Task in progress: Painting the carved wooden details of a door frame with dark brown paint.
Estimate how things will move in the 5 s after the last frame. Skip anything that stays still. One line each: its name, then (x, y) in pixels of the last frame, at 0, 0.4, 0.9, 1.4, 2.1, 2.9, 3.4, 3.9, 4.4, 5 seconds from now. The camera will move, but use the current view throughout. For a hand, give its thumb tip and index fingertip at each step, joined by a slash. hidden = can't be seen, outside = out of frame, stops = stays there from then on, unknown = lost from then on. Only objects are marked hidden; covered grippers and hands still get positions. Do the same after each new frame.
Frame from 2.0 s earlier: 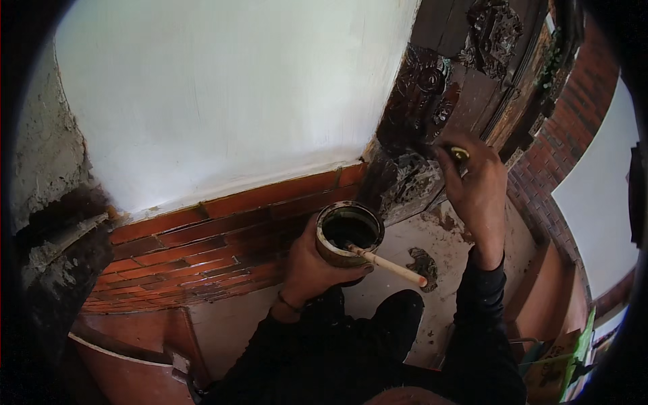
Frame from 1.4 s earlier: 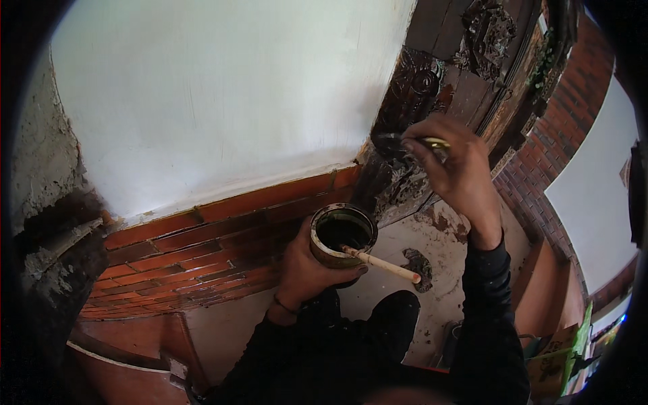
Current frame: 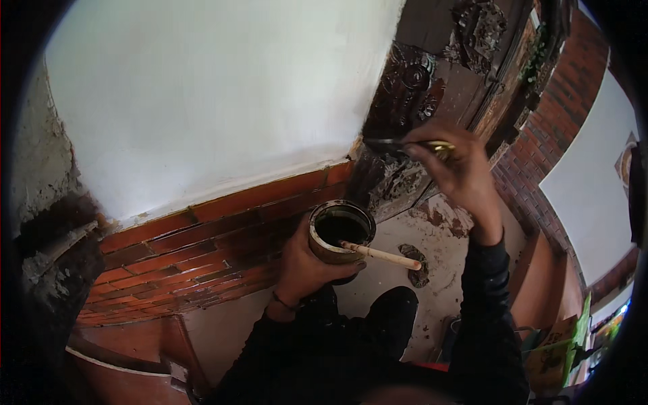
flat paintbrush with yellow-tipped handle: (407, 146) (431, 149) (443, 160) (447, 162) (447, 155) (456, 148) (442, 154) (424, 135) (426, 138) (429, 127)
thin brush with long wooden handle: (381, 255) (363, 259) (345, 259) (327, 260) (305, 260) (300, 265) (295, 268) (313, 276) (317, 279) (323, 283)
left hand: (365, 265)/(338, 210) (362, 264)/(338, 209) (365, 269)/(343, 209) (362, 266)/(341, 212) (355, 264)/(337, 221) (353, 266)/(336, 221) (345, 266)/(331, 224) (354, 270)/(332, 218) unknown
right hand: (415, 152)/(414, 142) (435, 151)/(434, 144) (440, 163)/(441, 156) (445, 166)/(445, 161) (453, 153)/(450, 147) (458, 149)/(458, 142) (444, 160)/(446, 154) (425, 129)/(429, 130) (433, 119)/(441, 129) (427, 119)/(437, 129)

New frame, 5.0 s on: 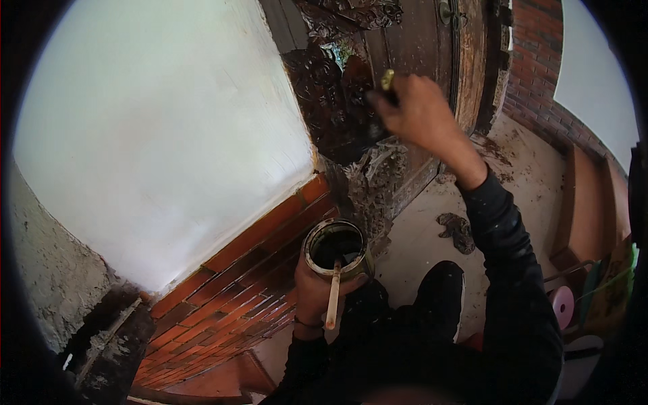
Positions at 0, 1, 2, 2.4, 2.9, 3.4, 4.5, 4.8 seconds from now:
open metal paint can: (337, 250) (342, 248) (343, 247) (348, 245) (350, 251) (350, 249) (344, 252) (343, 252)
flat paintbrush with yellow-tipped handle: (381, 106) (386, 122) (406, 108) (399, 115) (406, 109) (407, 111) (394, 152) (386, 176)
left hand: (365, 278)/(328, 229) (365, 277)/(332, 228) (367, 275)/(335, 229) (372, 276)/(340, 228) (373, 280)/(340, 231) (372, 277)/(344, 235) (367, 279)/(339, 239) (365, 281)/(335, 239)
right hand: (373, 100)/(392, 103) (386, 112)/(398, 115) (407, 115)/(403, 109) (403, 124)/(396, 113) (406, 116)/(400, 107) (416, 112)/(413, 106) (400, 163)/(395, 148) (394, 195)/(391, 182)

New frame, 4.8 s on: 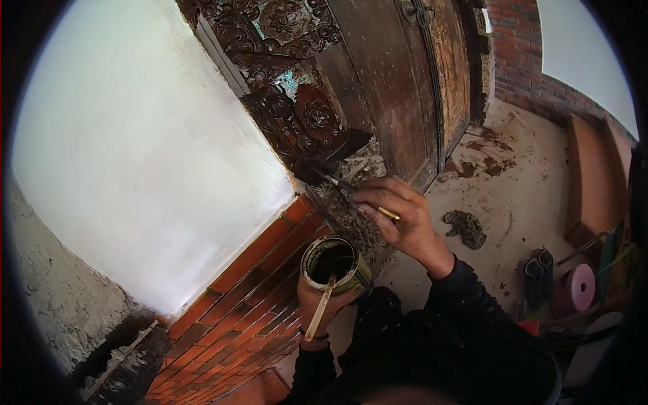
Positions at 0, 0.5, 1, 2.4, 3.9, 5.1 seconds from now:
open metal paint can: (334, 265) (328, 276) (327, 277) (319, 279) (347, 267) (369, 268)
flat paintbrush with yellow-tipped handle: (351, 190) (346, 147) (339, 131) hidden (312, 182) (415, 214)
thin brush with long wooden handle: (320, 308) (301, 333) (300, 341) (233, 335) (373, 301) (403, 324)
left hand: (357, 291)/(327, 254) (346, 299)/(321, 277) (339, 297)/(336, 285) (325, 294)/(306, 268) (372, 291)/(334, 248) (391, 290)/(354, 248)
right hand: (364, 207)/(357, 195) (352, 165)/(345, 149) (341, 145)/(339, 131) (262, 132)/(255, 121) (330, 185)/(313, 180) (429, 209)/(426, 202)

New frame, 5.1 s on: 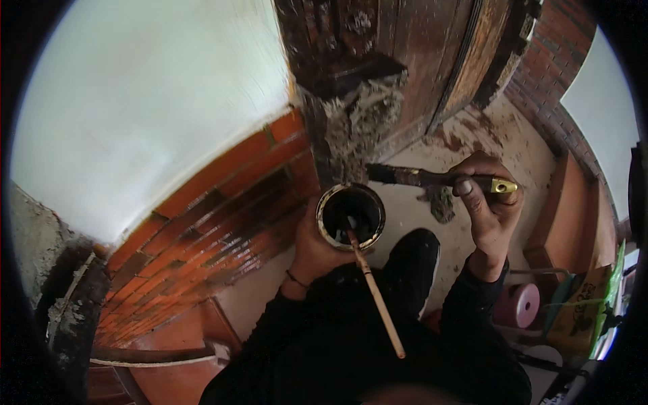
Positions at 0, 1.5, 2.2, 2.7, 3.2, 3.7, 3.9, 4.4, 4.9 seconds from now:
open metal paint can: (350, 218) (337, 191) (341, 192) (335, 194) stops
flat paintbrush with yellow-tipped handle: (440, 179) (402, 136) (408, 112) (409, 109) (429, 109) (418, 103) (433, 105) (414, 126) (413, 128)
thin brush with long wooden handle: (376, 292) (359, 245) (344, 241) (335, 242) (332, 240) (329, 237) (326, 241) stops
left hand: (370, 250)/(339, 190) (365, 220)/(329, 169) (365, 221)/(333, 172) (360, 222)/(326, 171) (359, 223)/(327, 173) (358, 221)/(332, 174) (355, 222)/(327, 175) stops
right hand: (459, 180)/(458, 171) (423, 143)/(421, 136) (393, 118)/(405, 109) (418, 114)/(422, 103) (437, 122)/(435, 114) (423, 109)/(423, 100) (437, 110)/(434, 102) (415, 145)/(416, 138) (414, 154)/(411, 140)

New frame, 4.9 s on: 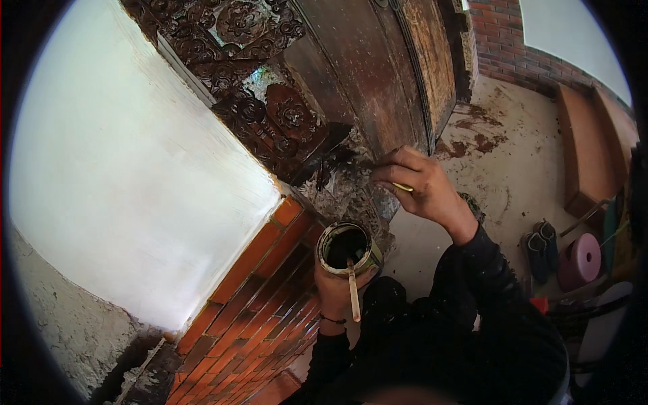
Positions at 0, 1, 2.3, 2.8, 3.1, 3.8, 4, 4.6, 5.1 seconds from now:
open metal paint can: (347, 250) (343, 252) (332, 260) (329, 258) (329, 255) (332, 254) (332, 254) (368, 256) (357, 250)
flat paintbrush with yellow-tipped handle: (373, 172) (373, 171) (360, 188) (350, 209) (353, 208) (353, 192) (348, 215) (373, 244) (395, 210)
thin brush with long wooden handle: (353, 291) (346, 292) (338, 298) (335, 297) (336, 297) (341, 297) (343, 295) (420, 304) (409, 291)
left hand: (371, 267)/(335, 236) (366, 268)/(334, 239) (352, 275)/(318, 250) (350, 273)/(319, 250) (353, 273)/(317, 244) (358, 271)/(322, 242) (360, 271)/(320, 241) (390, 275)/(351, 237) (383, 270)/(343, 237)
right hand: (386, 191)/(373, 183) (380, 195)/(370, 189) (358, 205)/(354, 195) (360, 208)/(357, 201) (360, 211)/(355, 203) (359, 210)/(354, 201) (359, 220)/(354, 212) (375, 245)/(372, 235) (405, 190)/(404, 189)

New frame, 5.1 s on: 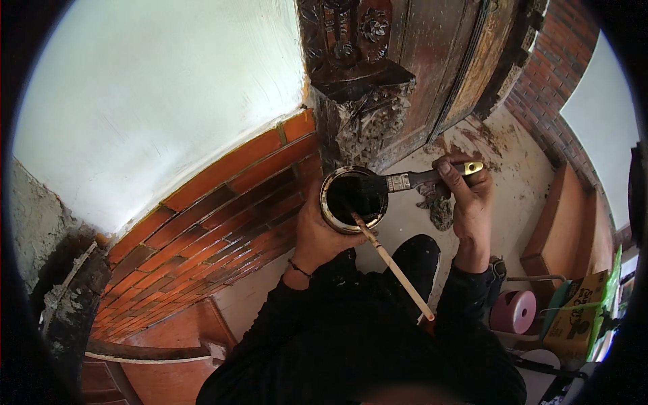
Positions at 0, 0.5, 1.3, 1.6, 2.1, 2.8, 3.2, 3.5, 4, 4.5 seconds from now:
open metal paint can: (353, 200) (340, 186) (324, 187) (322, 186) (320, 188) (308, 194) stops
flat paintbrush with yellow-tipped handle: (420, 178) (410, 159) (389, 152) (384, 153) (387, 157) (376, 169) (376, 163) (378, 163) (392, 152) (378, 164)
thin brush with long wooden handle: (392, 265) (370, 247) (349, 237) (348, 237) (342, 238) (303, 243) (299, 244) (293, 242) (289, 239) (276, 234)
left hand: (373, 232)/(344, 180) (365, 220)/(328, 166) (353, 216)/(314, 165) (349, 216)/(311, 163) (348, 218)/(310, 167) (333, 221)/(301, 177) (332, 221)/(301, 175) (327, 220)/(295, 174) (327, 218)/(295, 174) (323, 216)/(294, 176)
right hand: (441, 165)/(437, 163) (434, 159)/(427, 156) (390, 168)/(394, 156) (384, 169)/(387, 155) (391, 171)/(392, 160) (373, 184)/(377, 172) (372, 176)/(378, 162) (373, 174)/(380, 162) (388, 163)/(392, 151) (376, 176)/(381, 164)

